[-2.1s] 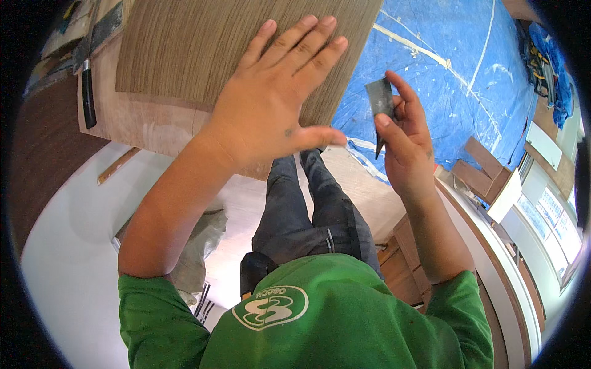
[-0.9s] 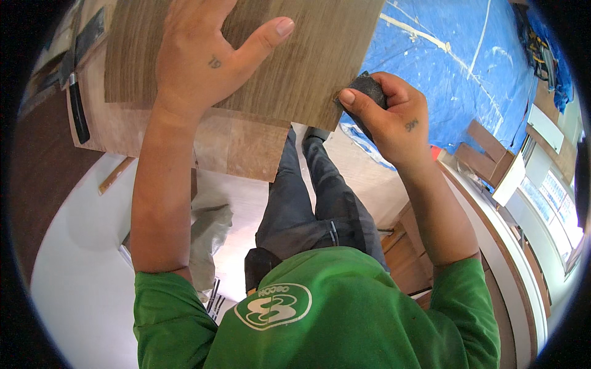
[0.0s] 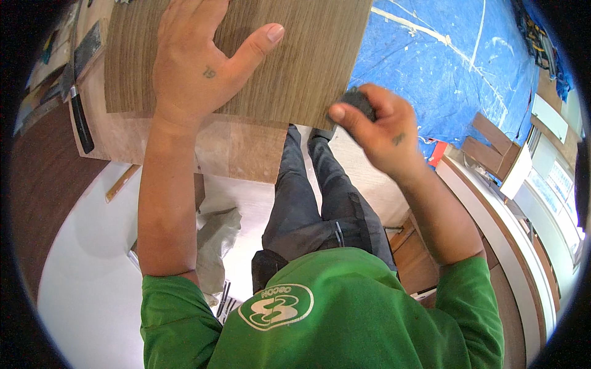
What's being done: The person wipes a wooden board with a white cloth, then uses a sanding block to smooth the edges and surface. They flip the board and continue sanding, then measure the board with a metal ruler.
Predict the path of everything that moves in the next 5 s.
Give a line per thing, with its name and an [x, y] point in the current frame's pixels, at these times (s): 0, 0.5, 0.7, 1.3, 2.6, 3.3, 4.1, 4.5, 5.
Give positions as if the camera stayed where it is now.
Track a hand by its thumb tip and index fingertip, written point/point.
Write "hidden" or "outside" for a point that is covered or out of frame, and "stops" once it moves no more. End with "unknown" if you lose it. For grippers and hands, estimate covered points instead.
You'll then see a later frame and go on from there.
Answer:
dark gray sanding block: [357, 106] [352, 117] [361, 84] [391, 131] [348, 112] [350, 88] [356, 98] outside [383, 28]
right hand: [332, 107]/[347, 115] [330, 113]/[348, 120] [331, 97]/[349, 106] [376, 128]/[379, 113] [346, 147]/[325, 116] [353, 113]/[320, 79] [366, 119]/[331, 95] [400, 28]/outside [382, 64]/[350, 39]

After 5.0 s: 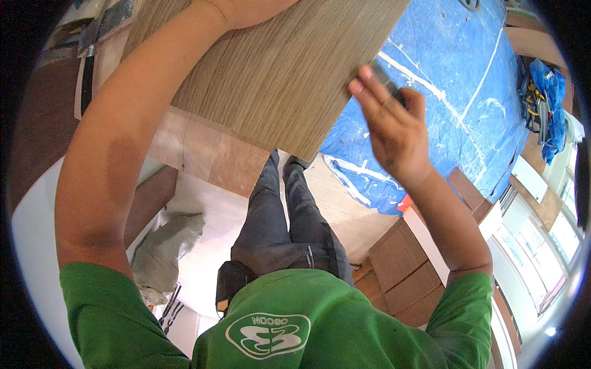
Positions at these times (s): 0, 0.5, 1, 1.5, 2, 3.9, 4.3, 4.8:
dark gray sanding block: [386, 83] [389, 91] [366, 129] [391, 100] [367, 130] [403, 165] [341, 142] [345, 120]
left hand: outside outside outside outside outside [318, 210]/[351, 179] outside outside
right hand: [376, 114]/[354, 86] [372, 128]/[352, 98] [360, 149]/[341, 119] [363, 135]/[346, 100] [356, 154]/[342, 121] [401, 174]/[407, 149] [332, 171]/[323, 140] [349, 134]/[326, 102]

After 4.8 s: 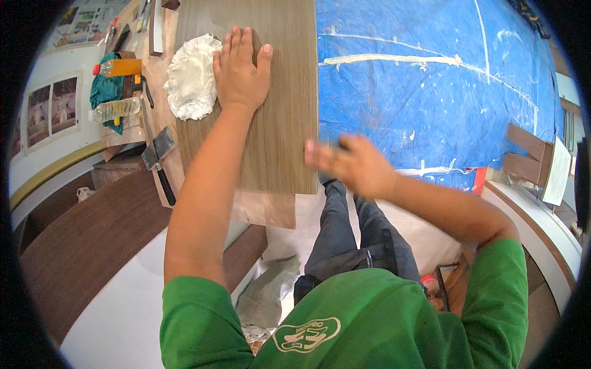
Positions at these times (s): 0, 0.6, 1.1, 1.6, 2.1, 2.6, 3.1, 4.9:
dark gray sanding block: [331, 155] [329, 143] [333, 150] [346, 163] [362, 180] [379, 199] [197, 149] [163, 90]
left hand: [267, 48]/[245, 29] [267, 52]/[246, 32] [266, 51]/[245, 32] [308, 60]/[294, 25] [316, 219]/[312, 196] [346, 248]/[337, 234] [217, 159]/[229, 162] [344, 162]/[453, 133]
right hand: [343, 161]/[307, 152] [341, 141]/[306, 139] [339, 154]/[308, 146] [443, 224]/[442, 207] [448, 216]/[447, 206] [391, 196]/[383, 186] [399, 176]/[405, 185] [371, 201]/[390, 177]

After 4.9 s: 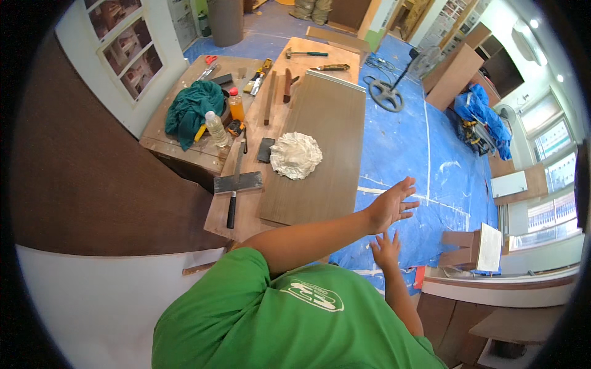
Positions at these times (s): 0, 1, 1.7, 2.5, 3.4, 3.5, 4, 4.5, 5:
left hand: [406, 178]/[414, 187] [317, 235]/[319, 220] [333, 218]/[323, 193] [353, 134]/[347, 115] [353, 97]/[350, 98] [352, 101]/[349, 101] [339, 180]/[335, 180] [356, 217]/[347, 221] [377, 161]/[368, 169]
right hand: [372, 241]/[380, 231] [389, 306]/[371, 314] [415, 275]/[412, 277] [430, 235]/[428, 238] [434, 158]/[433, 160] [435, 148]/[434, 150] [415, 130]/[415, 131] [419, 130]/[421, 133] [419, 140]/[420, 144]

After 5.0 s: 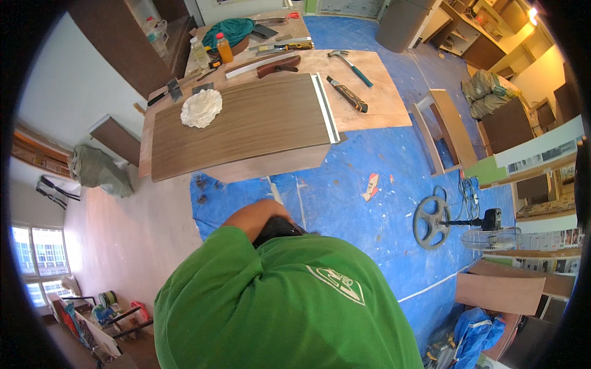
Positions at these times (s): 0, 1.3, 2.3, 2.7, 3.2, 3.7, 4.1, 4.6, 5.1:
metal ruler: [270, 44] [270, 44] [279, 44] [281, 48] [271, 37] outside [394, 88] [405, 201] [291, 182]
left hand: [285, 222]/[278, 217] [344, 209]/[340, 211] [300, 49]/[298, 46] [298, 51]/[297, 46] [285, 34]/[283, 30] outside [364, 50]/[365, 56] [377, 145]/[384, 152] [256, 160]/[259, 162]
right hand: [375, 287]/[371, 290] [374, 279]/[374, 281] [393, 261]/[393, 265] [387, 259]/[387, 262] [378, 268]/[378, 274] [381, 263]/[383, 267] [399, 223]/[399, 216] [374, 196]/[367, 195] [305, 188]/[312, 189]

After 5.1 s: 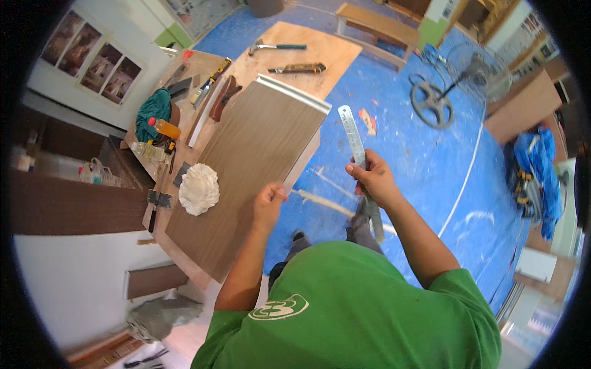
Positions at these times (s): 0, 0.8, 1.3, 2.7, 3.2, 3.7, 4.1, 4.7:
metal ruler: [362, 169] [343, 153] [336, 113] [331, 117] [334, 119] [334, 118] [334, 118] [329, 123]
left hand: [284, 188]/[286, 187] [262, 154]/[251, 138] stops
right hand: [350, 168]/[354, 163] [342, 151]/[338, 151] [323, 114]/[333, 127] [331, 122]/[330, 121] [337, 122]/[334, 118] [338, 121]/[336, 119] [338, 121]/[336, 119] [330, 122]/[329, 124]

